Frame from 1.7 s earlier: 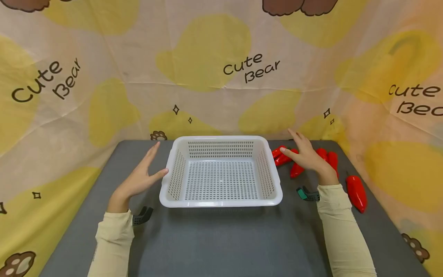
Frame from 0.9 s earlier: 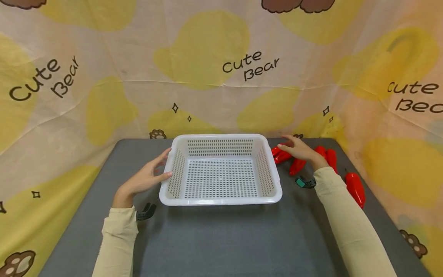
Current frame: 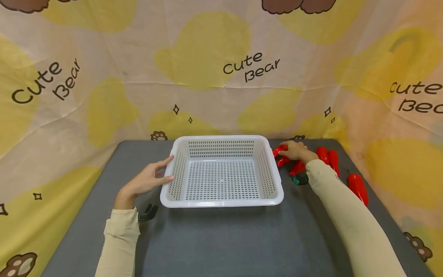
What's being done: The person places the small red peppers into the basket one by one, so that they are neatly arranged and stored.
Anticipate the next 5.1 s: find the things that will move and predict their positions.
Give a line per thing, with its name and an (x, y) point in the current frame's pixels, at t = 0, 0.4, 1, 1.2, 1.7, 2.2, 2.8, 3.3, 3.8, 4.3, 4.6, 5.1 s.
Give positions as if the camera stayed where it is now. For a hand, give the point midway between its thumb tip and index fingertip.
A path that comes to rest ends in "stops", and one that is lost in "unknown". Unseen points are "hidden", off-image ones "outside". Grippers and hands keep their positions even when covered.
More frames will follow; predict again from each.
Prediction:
small red pepper: (280, 151) (279, 149) (278, 148) (281, 147) (285, 140) (288, 126) (278, 121) (261, 123) (248, 127) (233, 131) (225, 137) (220, 140)
right hand: (277, 149) (276, 148) (275, 146) (278, 143) (284, 135) (289, 123) (276, 114) (256, 114) (242, 117) (223, 123) (213, 128) (205, 135)

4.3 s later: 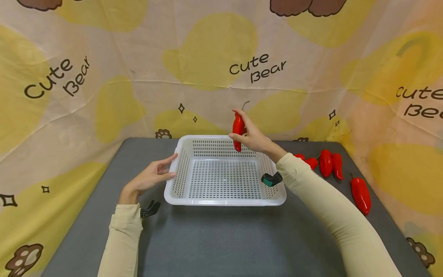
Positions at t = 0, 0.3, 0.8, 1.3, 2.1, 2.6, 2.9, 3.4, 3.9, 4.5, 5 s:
small red pepper: (238, 131) (230, 137) (224, 140) (215, 150) (201, 163) (196, 169) (196, 171) stops
right hand: (228, 123) (218, 128) (210, 135) (205, 143) (194, 159) (189, 165) (190, 167) (189, 167) (188, 166) (196, 157) (209, 150)

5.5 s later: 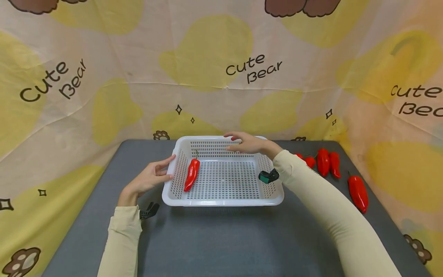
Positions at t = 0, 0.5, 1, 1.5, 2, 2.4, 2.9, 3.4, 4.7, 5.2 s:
small red pepper: (298, 156) (298, 156) (298, 156) (298, 156) (298, 156) (298, 156) (287, 161) (287, 160) (285, 157) (288, 155)
right hand: (223, 142) (235, 137) (252, 131) (267, 132) (281, 137) (286, 146) (288, 154) (286, 156) (279, 156) (280, 153)

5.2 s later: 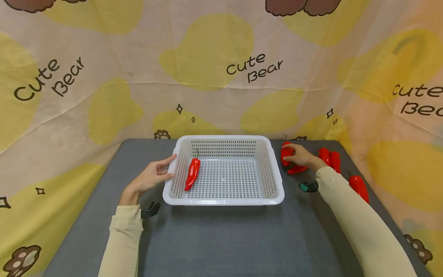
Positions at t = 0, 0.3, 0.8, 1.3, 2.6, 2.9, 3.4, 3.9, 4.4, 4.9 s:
small red pepper: (287, 154) (288, 151) (290, 145) (287, 141) (264, 139) (259, 138) (247, 140) (234, 144) (223, 147) (219, 152)
right hand: (281, 153) (283, 149) (284, 144) (281, 141) (260, 140) (254, 140) (242, 142) (229, 145) (221, 147) (214, 152)

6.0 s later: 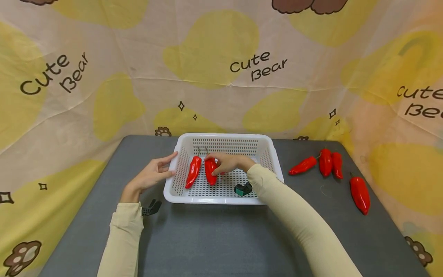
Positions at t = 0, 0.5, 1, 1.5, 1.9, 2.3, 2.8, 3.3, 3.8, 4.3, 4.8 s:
right hand: (205, 169) (200, 170) (202, 170) (206, 161) (210, 153) (213, 148) (215, 147) (220, 138) (244, 132) (271, 133) (293, 141)

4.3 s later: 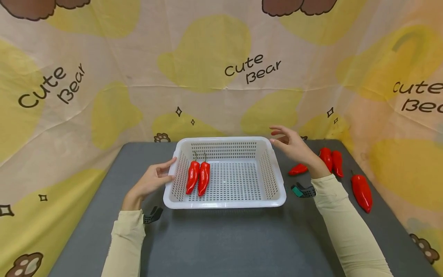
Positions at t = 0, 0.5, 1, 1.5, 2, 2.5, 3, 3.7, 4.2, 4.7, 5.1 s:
small red pepper: (299, 169) (299, 169) (299, 169) (299, 169) (302, 167) (304, 168) (305, 165) (301, 150) (295, 140) (286, 136) (276, 134)
right hand: (268, 134) (290, 142) (297, 153) (302, 162) (303, 162) (300, 163) (301, 158) (298, 143) (293, 133) (283, 128) (273, 128)

